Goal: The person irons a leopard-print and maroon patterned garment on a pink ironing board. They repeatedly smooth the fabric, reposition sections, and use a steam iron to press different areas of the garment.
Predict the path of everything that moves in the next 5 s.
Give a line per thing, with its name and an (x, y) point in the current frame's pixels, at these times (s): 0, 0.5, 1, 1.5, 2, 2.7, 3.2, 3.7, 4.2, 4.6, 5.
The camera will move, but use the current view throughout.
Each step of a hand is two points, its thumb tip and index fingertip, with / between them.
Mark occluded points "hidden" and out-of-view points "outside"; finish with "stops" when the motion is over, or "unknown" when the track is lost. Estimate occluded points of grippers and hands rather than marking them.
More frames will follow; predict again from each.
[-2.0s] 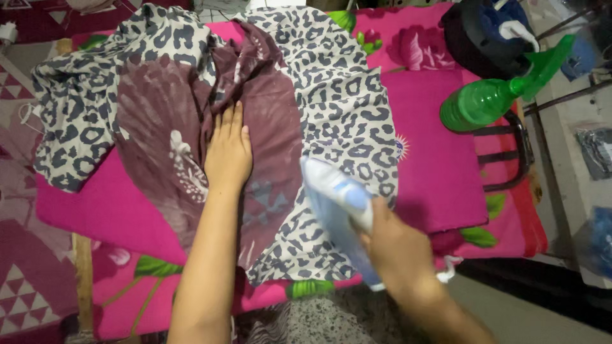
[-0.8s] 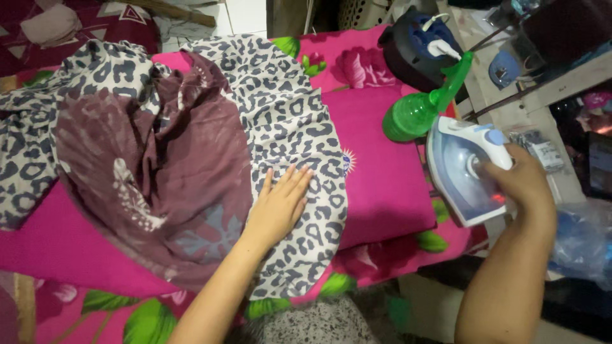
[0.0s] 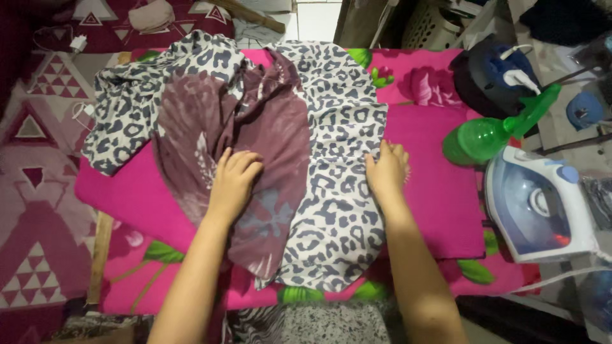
white and blue steam iron: (537, 203) (537, 203) (537, 203) (537, 203) (536, 195) (383, 241) (348, 221) (337, 205) (342, 232) (379, 212) (377, 206)
left hand: (256, 173)/(260, 166) (248, 223)/(259, 213) (312, 219)/(307, 195) (311, 207)/(309, 176) (386, 212)/(378, 178) (277, 188)/(269, 163) (268, 193)/(258, 168) (266, 192)/(254, 166) (265, 192)/(253, 166) (265, 192)/(254, 167) (271, 192)/(262, 168)
right hand: (367, 153)/(384, 141) (401, 227)/(397, 222) (396, 231)/(402, 229) (352, 199)/(357, 175) (554, 198)/(590, 184) (402, 254)/(417, 239) (368, 225)/(372, 206) (360, 211)/(374, 189) (364, 232)/(379, 234) (399, 194)/(421, 203) (394, 190)/(417, 198)

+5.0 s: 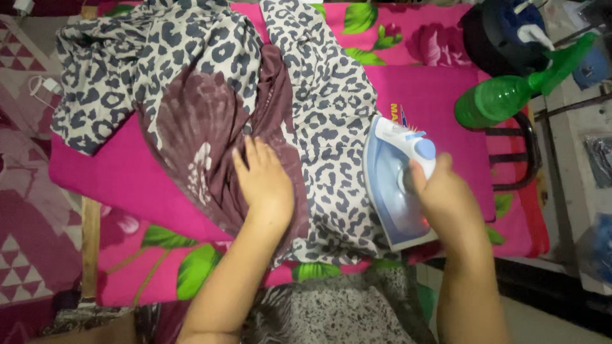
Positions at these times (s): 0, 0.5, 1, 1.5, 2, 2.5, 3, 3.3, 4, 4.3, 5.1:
white and blue steam iron: (402, 180) (382, 141) (392, 145) (384, 157) (369, 150) (325, 125) (325, 136) (387, 121) (395, 160) (389, 104) (541, 207)
left hand: (275, 170)/(264, 144) (284, 126)/(275, 96) (271, 128)/(261, 99) (269, 129)/(259, 99) (260, 132)/(251, 103) (258, 134)/(248, 108) (255, 132)/(248, 107) (253, 133)/(245, 108) (253, 132)/(246, 108) (251, 132)/(243, 106) (346, 161)/(339, 130)
right hand: (413, 162)/(434, 170) (389, 132)/(419, 127) (399, 142)/(426, 139) (395, 160)/(404, 131) (383, 151)/(384, 132) (339, 130)/(342, 103) (336, 142)/(352, 120) (397, 118)/(419, 101) (408, 159)/(423, 145) (398, 103)/(410, 89) (550, 206)/(566, 190)

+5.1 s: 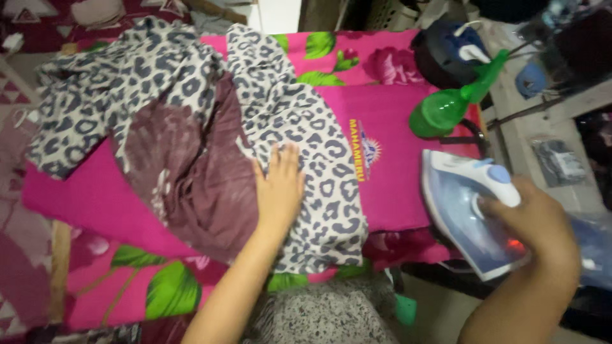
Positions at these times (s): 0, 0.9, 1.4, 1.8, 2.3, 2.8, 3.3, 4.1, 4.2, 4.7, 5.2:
white and blue steam iron: (475, 205) (486, 171) stops
leopard-print and maroon garment: (206, 148) (206, 148) (209, 157) (214, 154) (193, 161) (203, 164) (206, 164) (175, 128) (176, 100) (228, 116) (225, 138)
left hand: (302, 174)/(293, 146) (337, 194)/(335, 169) (221, 189)/(228, 162) (222, 195)/(231, 181) (306, 221)/(306, 212) (327, 236)/(290, 212) (256, 217)/(259, 204) (141, 149)/(140, 134) (128, 79)/(129, 66) (202, 187)/(213, 165) (181, 251)/(197, 233)
right hand: (481, 204)/(496, 189) (381, 142)/(387, 136) (335, 126)/(342, 119) (376, 189)/(370, 186) (314, 250)/(304, 228) (323, 140)/(312, 134) (409, 176)/(416, 168) (315, 135)/(303, 117) (334, 83)/(325, 64) (389, 175)/(375, 159) (400, 200)/(392, 195)

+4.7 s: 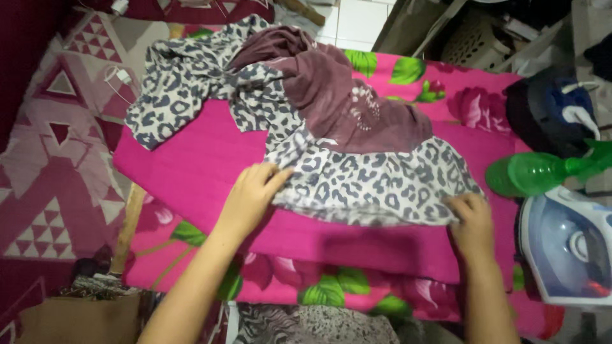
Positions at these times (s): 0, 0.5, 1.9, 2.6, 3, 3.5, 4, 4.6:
white and blue steam iron: (572, 247) (572, 247) (572, 247) (572, 247) (572, 247) (575, 258) (464, 265) (470, 227)
leopard-print and maroon garment: (311, 124) (303, 144) (303, 136) (306, 149) (310, 150) (310, 149) (314, 144) (301, 144)
left hand: (276, 189)/(291, 170) (241, 244)/(259, 230) (382, 248)/(394, 228) (368, 258)/(378, 247) (421, 273)/(428, 247) (449, 243)/(454, 229) (435, 167)/(441, 159) (415, 142)/(414, 138)
right hand: (457, 219)/(446, 199) (465, 250)/(457, 242) (465, 209)/(475, 209) (480, 206)/(479, 204) (532, 235)/(539, 235) (584, 260)/outside (485, 280)/(498, 268) (485, 230)/(508, 224)

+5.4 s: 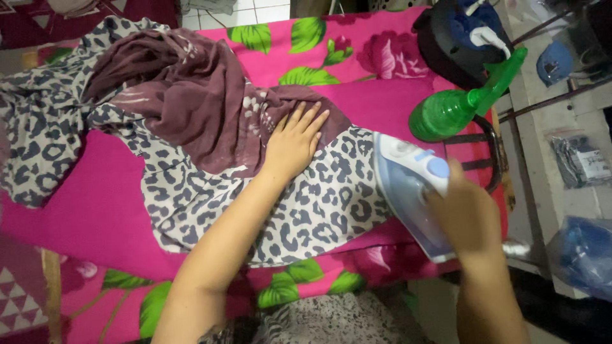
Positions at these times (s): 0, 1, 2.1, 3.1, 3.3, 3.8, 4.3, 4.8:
white and blue steam iron: (413, 189) (377, 179) (353, 212) (341, 197) (343, 195) (350, 216) (372, 228) (320, 248)
left hand: (320, 136)/(326, 110) (308, 131)/(311, 106) (298, 132)/(303, 107) (298, 254)/(305, 232) (285, 262)/(294, 237) (275, 269)/(288, 244) (276, 268)/(280, 256) (277, 265)/(281, 255)
right hand: (426, 191)/(448, 165) (389, 176)/(403, 150) (363, 215)/(381, 199) (352, 201)/(365, 174) (356, 197)/(372, 172) (363, 217)/(378, 192) (374, 227)/(399, 194) (329, 248)/(346, 234)

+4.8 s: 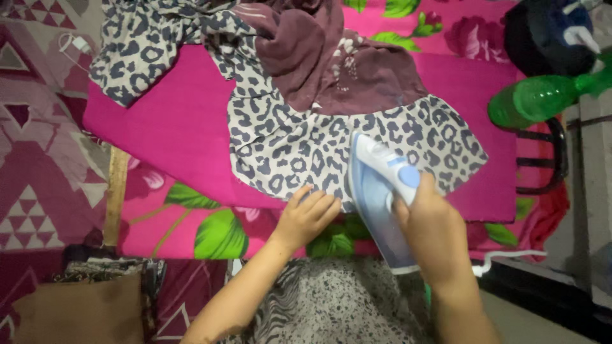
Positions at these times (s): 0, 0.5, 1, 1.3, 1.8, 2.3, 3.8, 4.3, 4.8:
white and blue steam iron: (385, 196) (385, 185) (381, 154) (406, 182) (388, 199) (371, 179) (325, 184) (322, 195) (345, 162)
left hand: (331, 209)/(339, 199) (329, 209)/(335, 201) (329, 209)/(336, 201) (327, 209)/(335, 201) (298, 202)/(301, 192) (290, 205)/(294, 195) (239, 190)/(239, 183) (237, 185)/(238, 181) (235, 184)/(236, 182)
right hand: (398, 195)/(415, 186) (395, 190)/(418, 176) (391, 153)/(417, 138) (411, 182)/(439, 165) (401, 206)/(419, 187) (378, 179)/(405, 164) (347, 194)/(344, 175) (335, 205)/(336, 192) (358, 165)/(361, 142)

